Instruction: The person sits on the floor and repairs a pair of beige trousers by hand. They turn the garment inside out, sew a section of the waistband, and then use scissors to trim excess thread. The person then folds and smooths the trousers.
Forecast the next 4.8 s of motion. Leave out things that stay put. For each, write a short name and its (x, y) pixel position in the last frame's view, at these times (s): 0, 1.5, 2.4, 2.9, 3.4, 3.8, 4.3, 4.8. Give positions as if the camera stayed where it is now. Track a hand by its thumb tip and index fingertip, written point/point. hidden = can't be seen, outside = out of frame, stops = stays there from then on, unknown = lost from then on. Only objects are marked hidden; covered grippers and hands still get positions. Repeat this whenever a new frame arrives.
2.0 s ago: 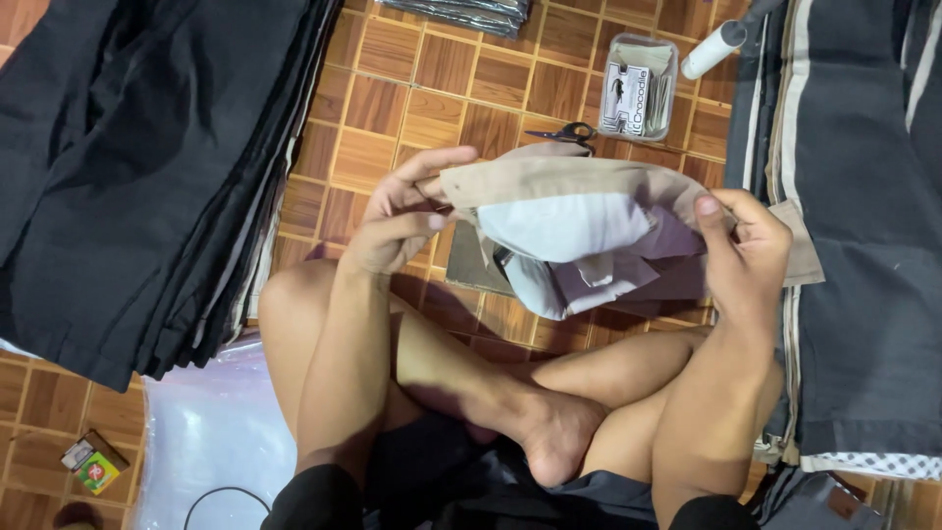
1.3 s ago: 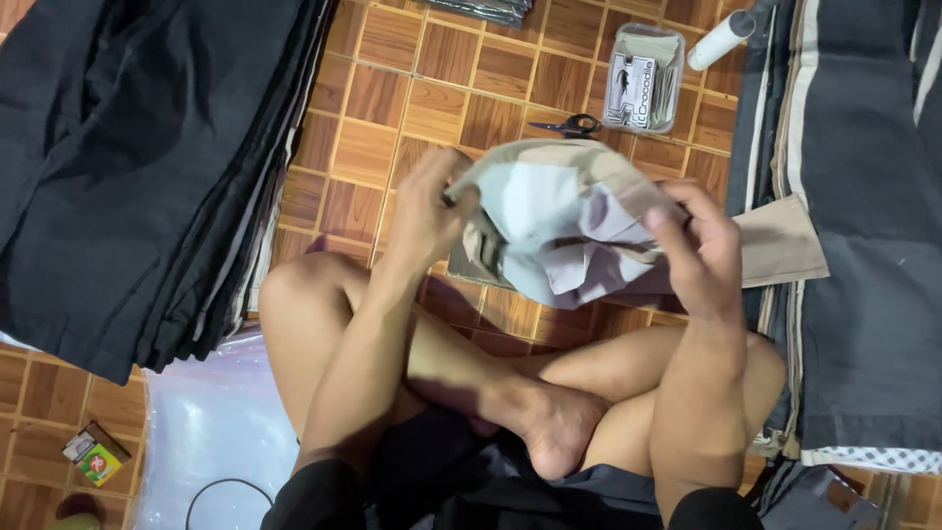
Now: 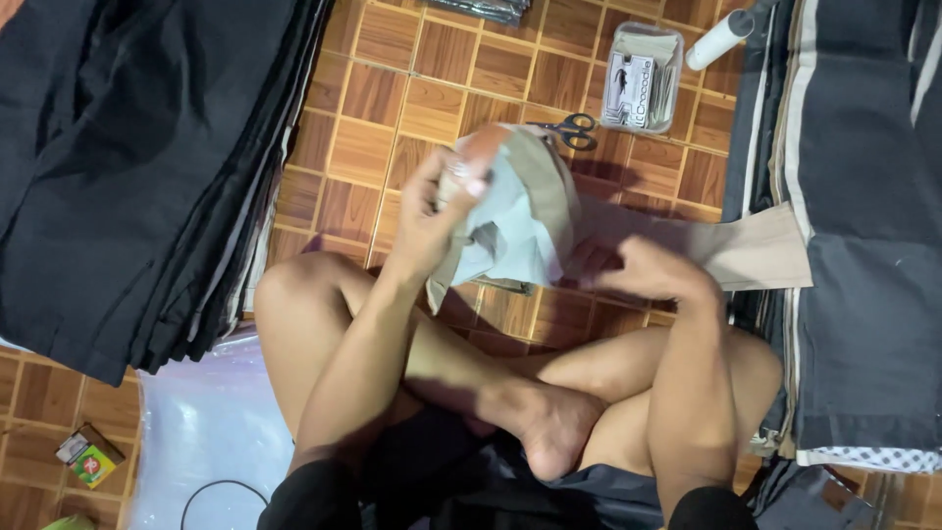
beige trousers: (523, 221) (509, 234) (496, 224) (491, 210) (530, 202) (515, 193) (495, 196) (499, 246)
left hand: (484, 183)/(471, 171) (464, 170)/(458, 182) (396, 145)/(406, 158) (369, 147)/(350, 133) (541, 308)/(544, 243) (440, 171)/(456, 171) (389, 129)/(441, 182) (316, 129)/(314, 134)
right hand: (577, 285)/(574, 267) (549, 227)/(544, 192) (589, 185)/(577, 184) (572, 231)/(584, 189) (618, 190)/(628, 175) (558, 246)/(562, 225) (538, 218)/(532, 196) (705, 345)/(705, 338)

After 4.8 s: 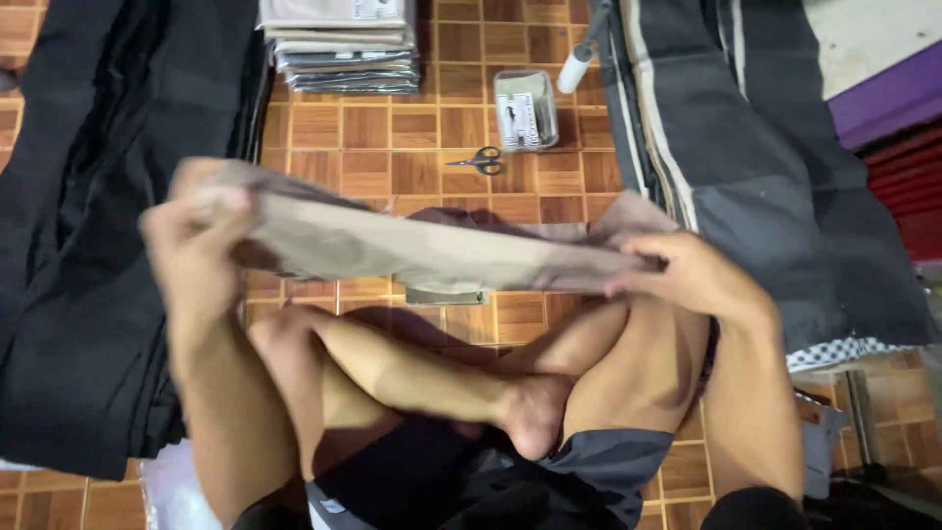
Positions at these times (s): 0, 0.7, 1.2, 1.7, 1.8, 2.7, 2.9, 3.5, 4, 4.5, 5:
beige trousers: (419, 247) (448, 107) (429, 252) (419, 236) (417, 230) (404, 202) (401, 192) (404, 196) (406, 195) (411, 182) (407, 190)
left hand: (256, 190)/(256, 197) (148, 25)/(119, 46) (260, 269)/(222, 292) (393, 228)/(373, 196) (398, 219)/(376, 192) (390, 191)/(360, 156) (388, 178)/(356, 146) (470, 247)/(450, 202) (422, 233)/(382, 205) (483, 210)/(469, 168) (419, 215)/(406, 181)
right hand: (610, 288)/(610, 283) (854, 103)/(846, 122) (628, 251)/(628, 275) (601, 226)/(611, 208) (681, 180)/(693, 172) (545, 158)/(553, 132) (550, 147)/(560, 117) (516, 259)/(535, 225) (569, 217)/(601, 210) (563, 215)/(584, 194) (586, 222)/(610, 204)

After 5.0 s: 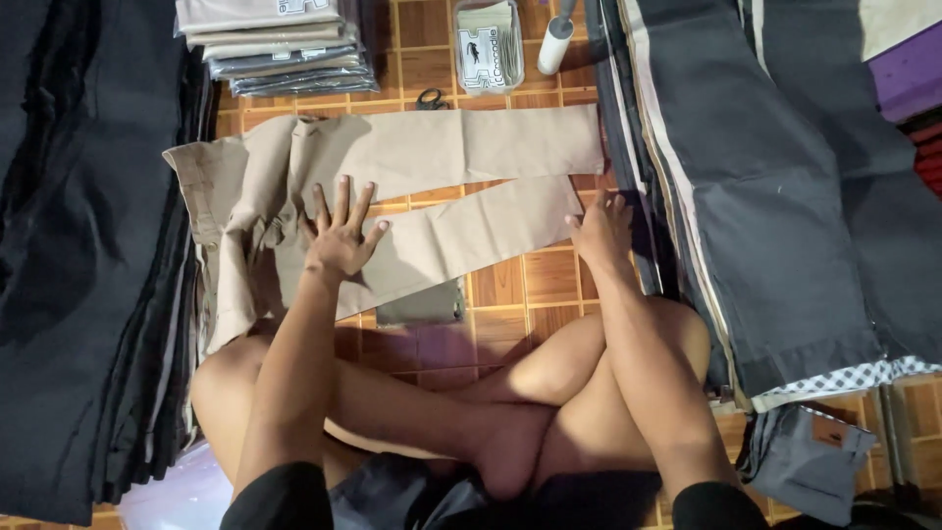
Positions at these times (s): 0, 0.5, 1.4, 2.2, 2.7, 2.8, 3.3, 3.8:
beige trousers: (368, 199) (349, 231) (378, 236) (363, 247) (358, 243) (358, 243) (345, 240) (358, 248)
left hand: (383, 226)/(369, 187) (455, 253)/(439, 201) (497, 222)/(510, 197) (434, 256)/(442, 278) (463, 267)/(470, 272) (450, 259)/(462, 265) (439, 281)/(425, 286) (464, 269)/(454, 277)
right hand: (573, 220)/(599, 199) (531, 225)/(530, 208) (540, 216)/(517, 202) (525, 214)/(516, 202) (472, 264)/(463, 257) (469, 251)/(464, 252) (458, 299)/(464, 302) (465, 262)/(465, 261)

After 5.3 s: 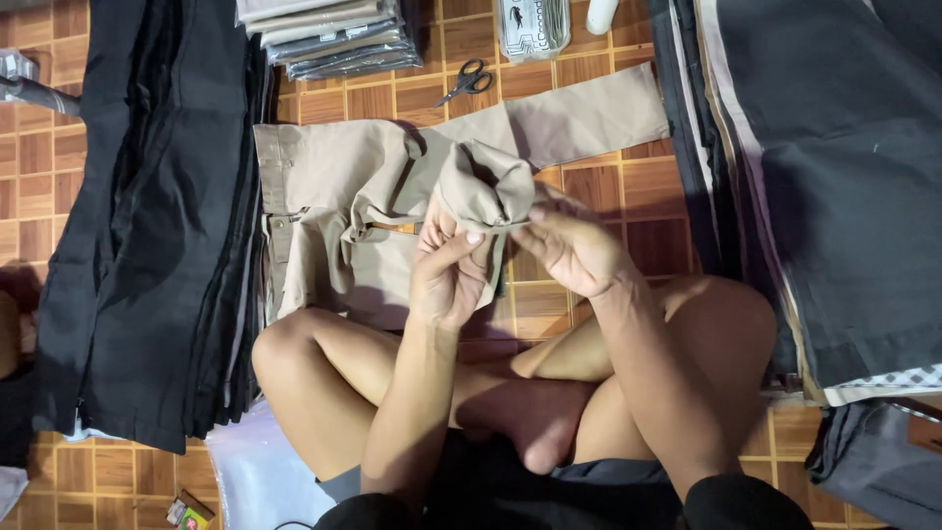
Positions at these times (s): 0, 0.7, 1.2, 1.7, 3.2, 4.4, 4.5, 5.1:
beige trousers: (395, 213) (402, 213) (398, 213) (395, 215) (380, 218) (383, 215) (382, 213) (363, 220)
left hand: (482, 229)/(462, 172) (521, 233)/(475, 175) (521, 237)/(470, 183) (507, 226)/(441, 182) (502, 257)/(502, 252) (479, 267)/(479, 264) (472, 269)/(477, 262) (477, 298)/(480, 298)
right hand: (529, 211)/(521, 186) (545, 197)/(535, 179) (537, 205)/(539, 182) (515, 231)/(519, 210) (508, 242)/(508, 238) (490, 257)/(490, 257) (484, 260)/(488, 261) (486, 294)/(498, 293)

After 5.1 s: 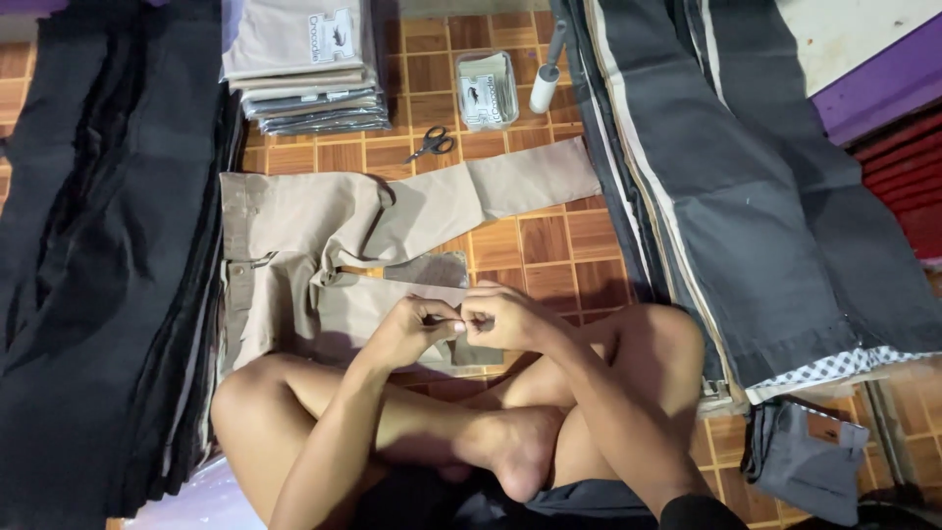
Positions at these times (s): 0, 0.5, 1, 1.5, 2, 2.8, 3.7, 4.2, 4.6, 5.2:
beige trousers: (361, 258) (344, 260) (329, 249) (297, 236) (276, 244) (272, 245) (207, 301) (209, 302) (221, 298) (288, 252)
small black-handled scissors: (430, 146) (430, 146) (430, 146) (442, 148) (454, 151) (423, 173) (390, 309) (390, 313) (399, 310) (470, 197)
left hand: (463, 330)/(467, 330) (445, 295)/(451, 295) (390, 257)/(397, 255) (355, 244)/(363, 241) (341, 248)/(344, 238) (331, 242)/(331, 229) (315, 322)/(315, 317) (317, 329)/(320, 324) (326, 327)/(328, 320) (335, 248)/(334, 234)
right hand: (469, 329)/(481, 326) (469, 288)/(481, 292) (455, 171)/(447, 161) (450, 152)/(444, 141) (466, 160)/(469, 161) (427, 184)/(426, 175) (402, 322)/(441, 288) (410, 313)/(433, 292) (421, 306)/(438, 293) (476, 205)/(468, 200)

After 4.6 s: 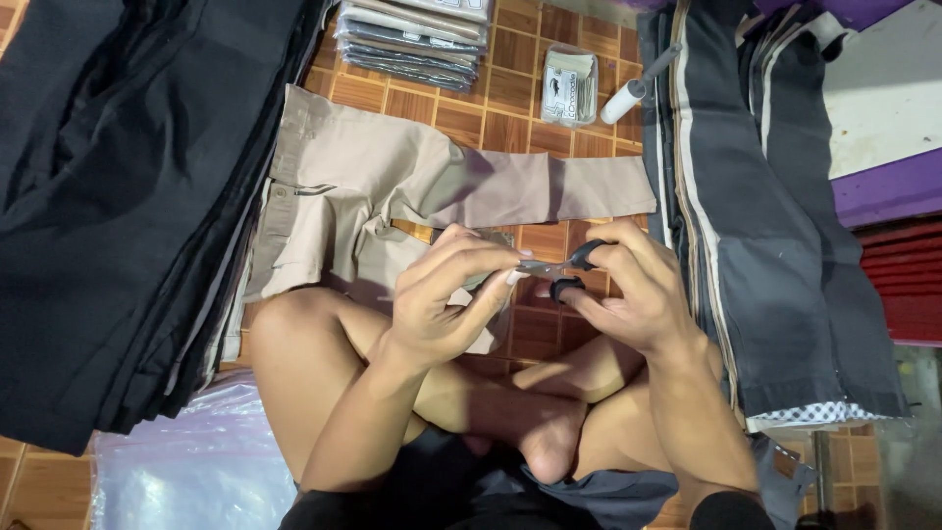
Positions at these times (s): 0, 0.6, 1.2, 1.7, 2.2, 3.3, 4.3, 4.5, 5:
beige trousers: (412, 211) (414, 184) (414, 160) (414, 195) (427, 212) (423, 214) (432, 216) (439, 214) (441, 227)
small black-handled scissors: (561, 269) (542, 186) (511, 104) stops
left hand: (512, 268)/(526, 261) (462, 194)/(468, 179) (451, 185)/(445, 153) (467, 207)/(470, 204) (514, 256)/(506, 169) (534, 307)/(558, 255) (551, 266)/(550, 216) (552, 255)/(543, 261) (471, 227)/(447, 181)
right hand: (557, 272)/(582, 264) (540, 192)/(533, 185) (506, 121)/(498, 119) (510, 239)/(515, 232) (589, 197)/(594, 199) (546, 264)/(545, 251) (566, 252)/(554, 253) (589, 239)/(576, 266) (726, 240)/(721, 245)

